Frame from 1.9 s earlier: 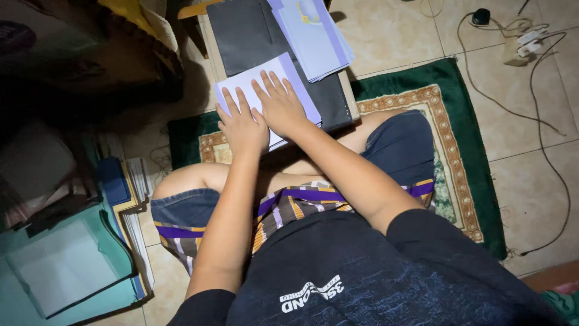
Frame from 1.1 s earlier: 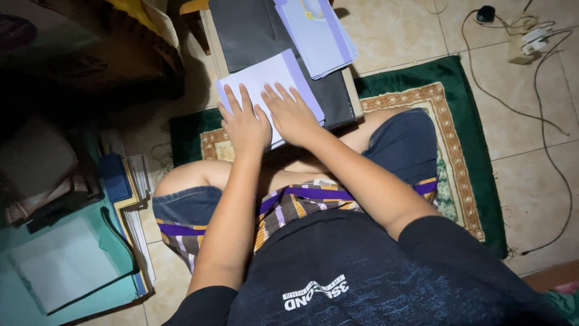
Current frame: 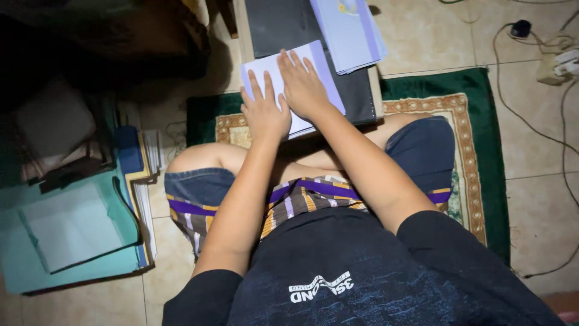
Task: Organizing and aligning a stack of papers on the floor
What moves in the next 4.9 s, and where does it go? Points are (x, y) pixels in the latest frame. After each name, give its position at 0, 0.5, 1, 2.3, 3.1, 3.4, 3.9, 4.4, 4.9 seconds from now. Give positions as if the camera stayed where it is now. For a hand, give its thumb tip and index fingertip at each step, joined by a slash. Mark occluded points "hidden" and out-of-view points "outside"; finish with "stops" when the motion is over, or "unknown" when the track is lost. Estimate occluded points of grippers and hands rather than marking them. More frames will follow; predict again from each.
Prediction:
lavender card with white inside: (346, 26) (346, 26) (346, 26) (350, 17) (292, 89) stops
left hand: (281, 97)/(265, 72) (294, 92)/(290, 68) (296, 97)/(289, 73) (289, 101)/(282, 80) (272, 105)/(255, 75) (275, 98)/(260, 75) (280, 97)/(270, 75) (277, 97)/(263, 73) (275, 97)/(266, 76)
right hand: (289, 82)/(279, 56) (307, 88)/(304, 69) (306, 88)/(303, 69) (341, 62)/(374, 28) (318, 100)/(330, 76) (310, 108)/(319, 79) (296, 99)/(280, 77) (295, 102)/(277, 77) (304, 103)/(301, 78)

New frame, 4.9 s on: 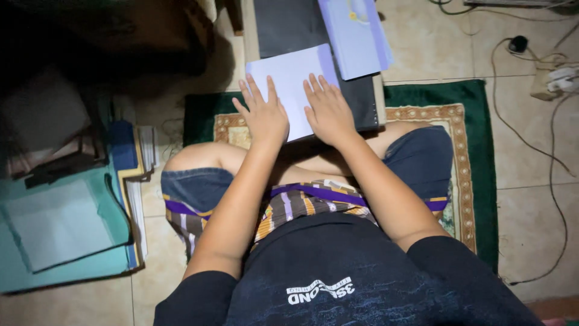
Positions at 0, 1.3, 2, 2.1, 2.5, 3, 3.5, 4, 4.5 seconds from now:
left hand: (277, 101)/(269, 78) (280, 77)/(277, 57) (284, 74)/(278, 57) (282, 71)/(279, 58) (297, 86)/(291, 60) (298, 80)/(290, 54) (296, 92)/(289, 67) (298, 85)/(292, 60) (282, 91)/(272, 66)
right hand: (306, 108)/(305, 83) (297, 104)/(290, 81) (299, 95)/(288, 74) (295, 81)/(286, 61) (317, 91)/(304, 68) (315, 90)/(303, 68) (308, 86)/(302, 69) (309, 85)/(303, 68) (300, 112)/(289, 90)

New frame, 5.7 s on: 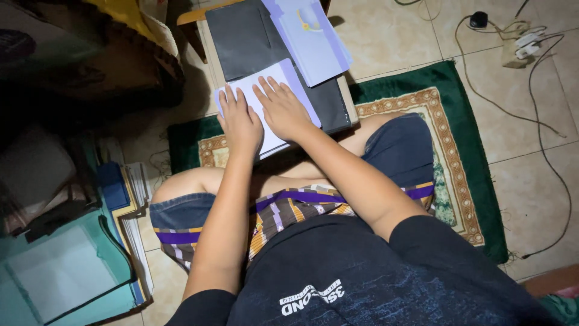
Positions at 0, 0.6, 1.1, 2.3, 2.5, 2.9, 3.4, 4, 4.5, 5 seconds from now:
right hand: (265, 108)/(253, 87) (266, 113)/(255, 93) (269, 119)/(258, 99) (268, 115)/(257, 95) (271, 121)/(261, 101) (267, 115)/(257, 96) (261, 106)/(252, 84) (265, 108)/(252, 89) (317, 79)/(319, 66) (326, 68)/(331, 43)

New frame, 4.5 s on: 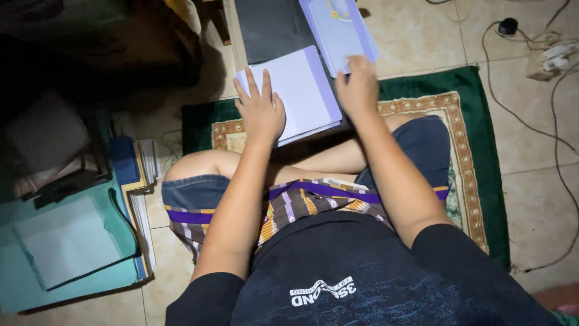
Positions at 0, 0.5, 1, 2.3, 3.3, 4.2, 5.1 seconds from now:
lavender card with white inside: (339, 30) (339, 27) (293, 88) (279, 99) stops
left hand: (275, 96)/(264, 70) (275, 96)/(265, 71) (268, 102)/(245, 74) (273, 99)/(253, 76) (271, 98)/(244, 78) stops
right hand: (342, 72)/(345, 59) (352, 61)/(360, 36) (282, 136)/(288, 112) (289, 111)/(277, 92) (287, 99)/(274, 79) (283, 86)/(271, 66) (355, 32)/(372, 19)

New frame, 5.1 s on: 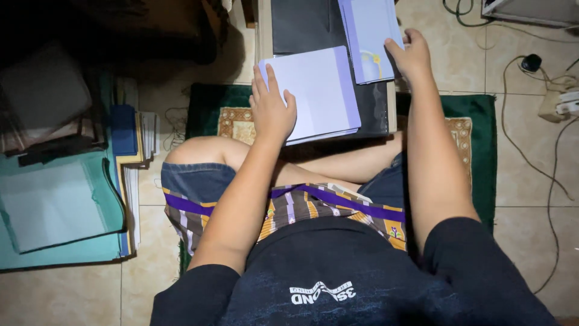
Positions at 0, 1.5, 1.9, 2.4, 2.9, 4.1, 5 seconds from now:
stack of folded lavender cards: (371, 34) (380, 28) (409, 26) (391, 59) (330, 74) (324, 102) (391, 23)
left hand: (286, 94)/(267, 66) (285, 93)/(268, 65) (284, 94)/(267, 66) (310, 105)/(309, 71) (290, 83)/(283, 78) (294, 106)/(292, 80) (278, 88)/(254, 78)
right hand: (388, 39)/(407, 29) (381, 22)/(394, 4) (414, 24)/(431, 7) (386, 71)/(394, 56) (391, 78)/(406, 60) (357, 112)/(358, 94) (398, 48)/(409, 38)

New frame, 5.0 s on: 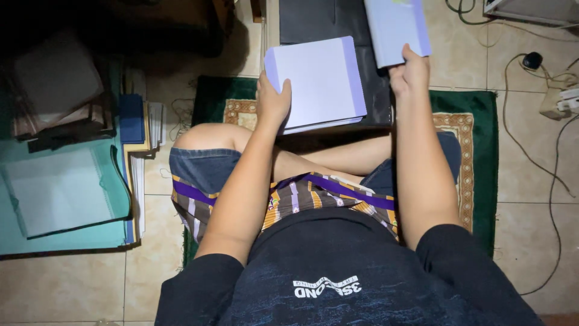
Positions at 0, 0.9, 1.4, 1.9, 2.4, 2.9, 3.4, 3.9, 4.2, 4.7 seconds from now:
stack of unfolded white sheets with purple borders: (315, 84) (336, 90) (334, 81) (328, 68) (327, 65) (313, 82) (313, 87) stops
stack of folded lavender cards: (396, 18) (384, 29) stops
lavender card with white inside: (315, 81) (343, 90) (339, 83) (331, 69) (328, 68) (313, 82) (313, 87) stops
left hand: (286, 80)/(263, 71) (291, 84)/(277, 59) (293, 91)/(288, 53) (296, 78)/(291, 59) (300, 79)/(285, 58) (291, 91)/(270, 79) (310, 90)/(304, 63) (306, 89)/(301, 63) (307, 90)/(303, 64) (301, 90)/(296, 62)
right hand: (403, 43)/(413, 34) (364, 86)/(372, 83) (372, 96)/(376, 68) (355, 87)/(360, 72) (345, 90)/(344, 95) (339, 92)/(343, 79) (342, 106)/(357, 87) (315, 100)/(312, 76) (313, 91)/(307, 66) (317, 106)/(310, 81)

